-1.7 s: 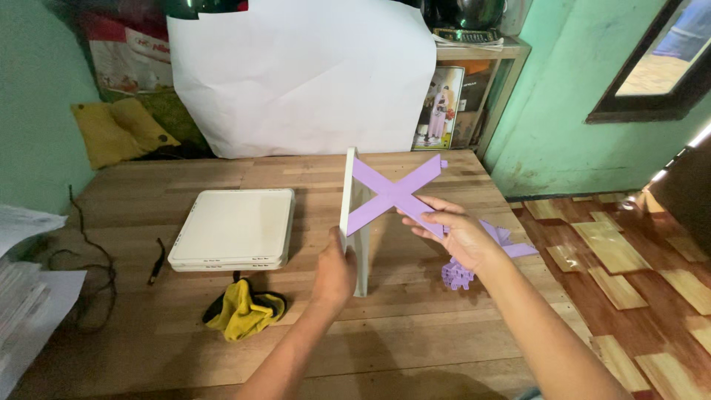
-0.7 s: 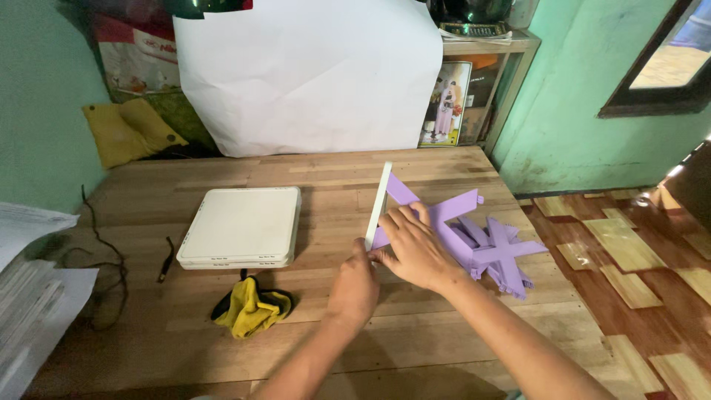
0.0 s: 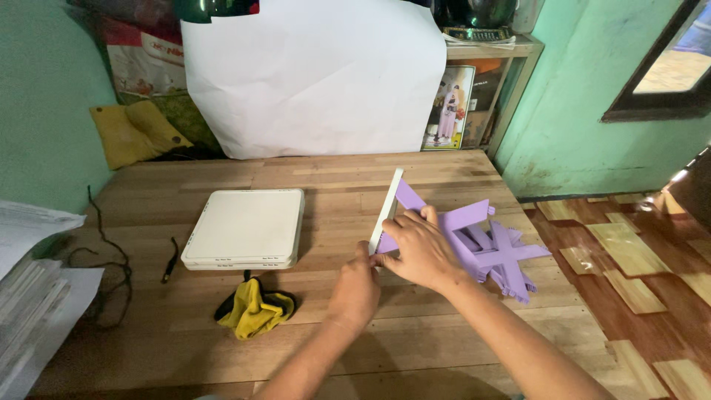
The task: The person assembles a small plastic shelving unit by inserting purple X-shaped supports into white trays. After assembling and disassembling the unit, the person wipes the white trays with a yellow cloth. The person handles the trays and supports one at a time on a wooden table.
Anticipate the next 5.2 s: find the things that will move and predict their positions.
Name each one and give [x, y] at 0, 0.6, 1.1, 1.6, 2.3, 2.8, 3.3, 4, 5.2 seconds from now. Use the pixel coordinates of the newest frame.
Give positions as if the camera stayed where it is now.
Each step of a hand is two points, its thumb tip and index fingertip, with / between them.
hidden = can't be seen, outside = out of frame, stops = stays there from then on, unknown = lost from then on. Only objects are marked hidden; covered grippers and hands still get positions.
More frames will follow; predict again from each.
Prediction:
white plastic tray: [383, 217] [388, 216] [396, 219] [402, 218] [401, 213] [356, 232] [346, 253] [367, 277] [373, 276]
purple X-shaped support: [439, 224] [447, 228] [453, 248] [462, 258] [464, 266] [479, 252] [489, 250] [485, 233] [500, 253]
left hand: [369, 267]/[366, 249] [369, 266]/[367, 247] [371, 271]/[373, 243] [375, 271]/[380, 245] [374, 266]/[374, 238] [340, 251]/[331, 239] [329, 260]/[321, 255] [339, 302]/[320, 298] [336, 299]/[319, 288]
right hand: [376, 261]/[387, 232] [374, 261]/[390, 231] [460, 181]/[436, 199] [476, 175]/[440, 214] [433, 193]/[444, 230] [432, 242]/[439, 219] [451, 248]/[446, 223] [467, 259]/[460, 255] [395, 309]/[387, 274]

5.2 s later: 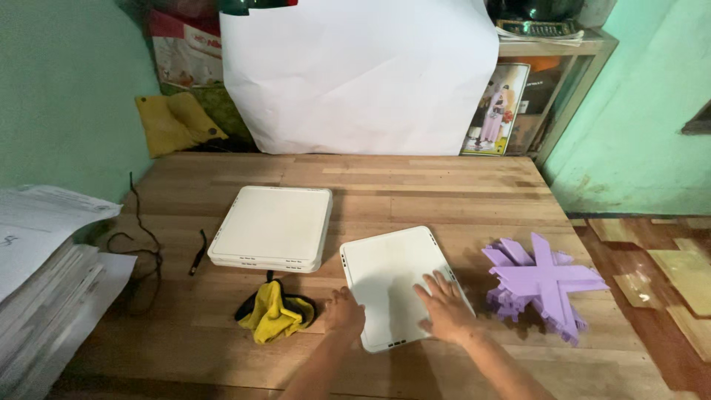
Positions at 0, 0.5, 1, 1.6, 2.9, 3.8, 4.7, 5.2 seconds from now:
white plastic tray: [402, 286] [405, 282] [402, 284] [392, 287] [391, 246] [405, 237] [399, 243] [379, 264]
yellow cloth with black trim: [274, 312] [273, 308] [283, 312] [352, 290] [394, 245] [383, 254] [374, 249] [344, 216]
left hand: [362, 306]/[345, 293] [297, 307]/[288, 279] [298, 314]/[300, 297] [358, 304]/[348, 266] [408, 253]/[409, 215] [416, 256]/[398, 220] [407, 252]/[387, 220] [369, 219]/[347, 189]
right hand: [424, 324]/[418, 286] [416, 337]/[413, 296] [432, 299]/[454, 268] [425, 288]/[431, 288] [455, 252]/[435, 247] [482, 236]/[447, 235] [476, 248]/[444, 243] [436, 274]/[429, 284]

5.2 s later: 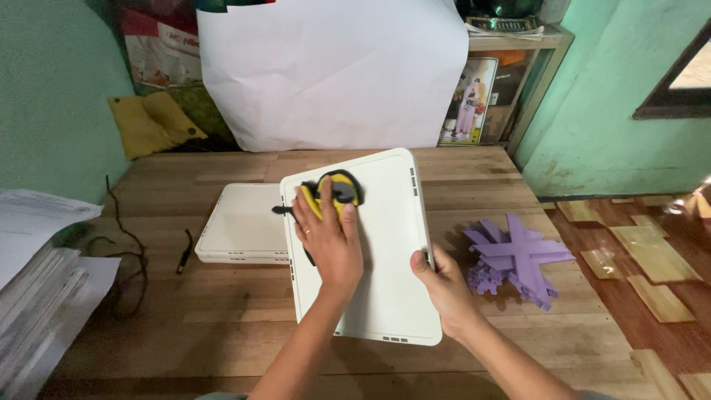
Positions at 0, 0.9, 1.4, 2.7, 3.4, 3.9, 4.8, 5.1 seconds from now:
white plastic tray: [362, 248] [369, 255] [366, 255] [391, 221] [378, 245] [362, 264] [409, 219] [412, 212]
yellow cloth with black trim: [327, 200] [320, 194] [382, 218] [424, 250] [414, 244] [387, 217] [401, 238] [425, 252]
left hand: [350, 205]/[328, 178] [343, 202]/[317, 174] [404, 236]/[394, 196] [452, 281]/[453, 235] [440, 280]/[445, 241] [412, 237]/[413, 201] [426, 250]/[411, 216] [449, 276]/[444, 236]
right hand: [415, 255]/[409, 265] [415, 254]/[403, 254] [417, 252]/[405, 255] [484, 219]/[441, 221] [470, 221]/[431, 230] [443, 240]/[412, 250] [482, 212]/[453, 209] [487, 209]/[461, 207]

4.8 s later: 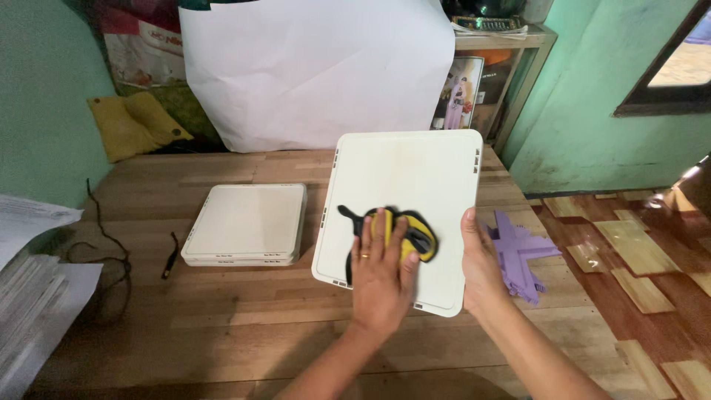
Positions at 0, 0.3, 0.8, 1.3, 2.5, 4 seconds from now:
white plastic tray: [399, 219] [402, 212] [407, 211] [405, 212] [393, 218] [358, 262]
yellow cloth with black trim: [391, 239] [415, 253] [344, 223] [420, 265] [427, 277] [382, 220]
left hand: [416, 250]/[401, 216] [439, 275]/[434, 236] [363, 230]/[348, 202] [447, 293]/[446, 252] [433, 291]/[454, 263] [410, 257]/[408, 213]
right hand: [471, 211]/[442, 209] [476, 208]/[451, 207] [480, 205]/[444, 206] [477, 211]/[452, 212] [463, 211]/[428, 214] [438, 234]/[409, 239]

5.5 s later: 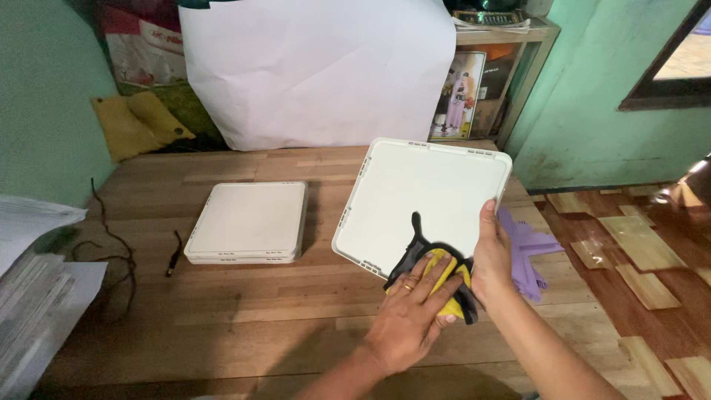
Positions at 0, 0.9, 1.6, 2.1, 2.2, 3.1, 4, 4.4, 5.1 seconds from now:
white plastic tray: [421, 217] [420, 206] [389, 193] [386, 216] [380, 220] [372, 229] stops
yellow cloth with black trim: [434, 277] [379, 257] [317, 230] [327, 261] [326, 263] [296, 252] [272, 273] [278, 269] [305, 241]
white plastic tray: [248, 218] [248, 218] [248, 218] [248, 218] [248, 218] [248, 218] [249, 219] [252, 223] [387, 186]
left hand: [446, 321]/[461, 278] [394, 264]/[373, 250] [324, 231]/[308, 229] [326, 258]/[320, 246] [324, 261]/[319, 247] [295, 264]/[276, 237] [272, 256]/[263, 261] [274, 252]/[270, 255] [319, 225]/[320, 226]
right hand: [493, 203]/[472, 202] [481, 211]/[454, 199] [459, 220]/[448, 215] [436, 234]/[429, 231] [427, 241]/[427, 237] [396, 265]/[402, 246] [382, 268]/[384, 250] [397, 266]/[397, 253] [482, 208]/[459, 209]

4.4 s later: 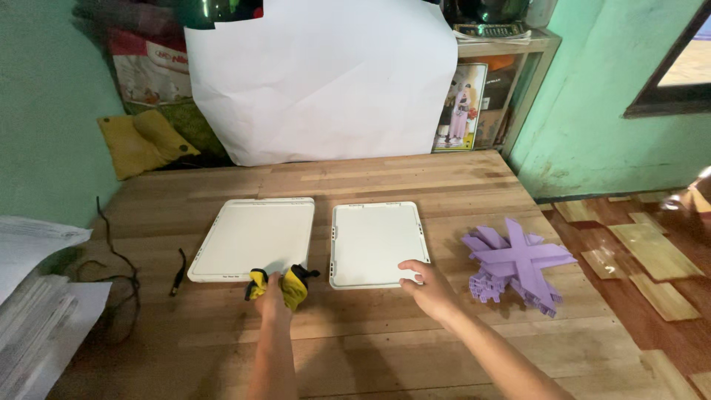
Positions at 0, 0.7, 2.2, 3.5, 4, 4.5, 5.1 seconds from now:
yellow cloth with black trim: [281, 287] [307, 261] [379, 240] [301, 197] [373, 236] [410, 254] [385, 246]
white plastic tray: [254, 241] [385, 202] [378, 206] [366, 251] [408, 202] [399, 202] [408, 207]
left hand: [277, 270]/[273, 272] [321, 245]/[322, 246] [417, 270]/[413, 225] [328, 200]/[301, 164] [408, 251]/[383, 208] [430, 290]/[434, 237] [432, 273]/[396, 221]
right hand: [403, 283]/[402, 270] [488, 223]/[464, 224] [460, 227]/[419, 226] [446, 242]/[409, 244] [491, 218]/[452, 212] stops

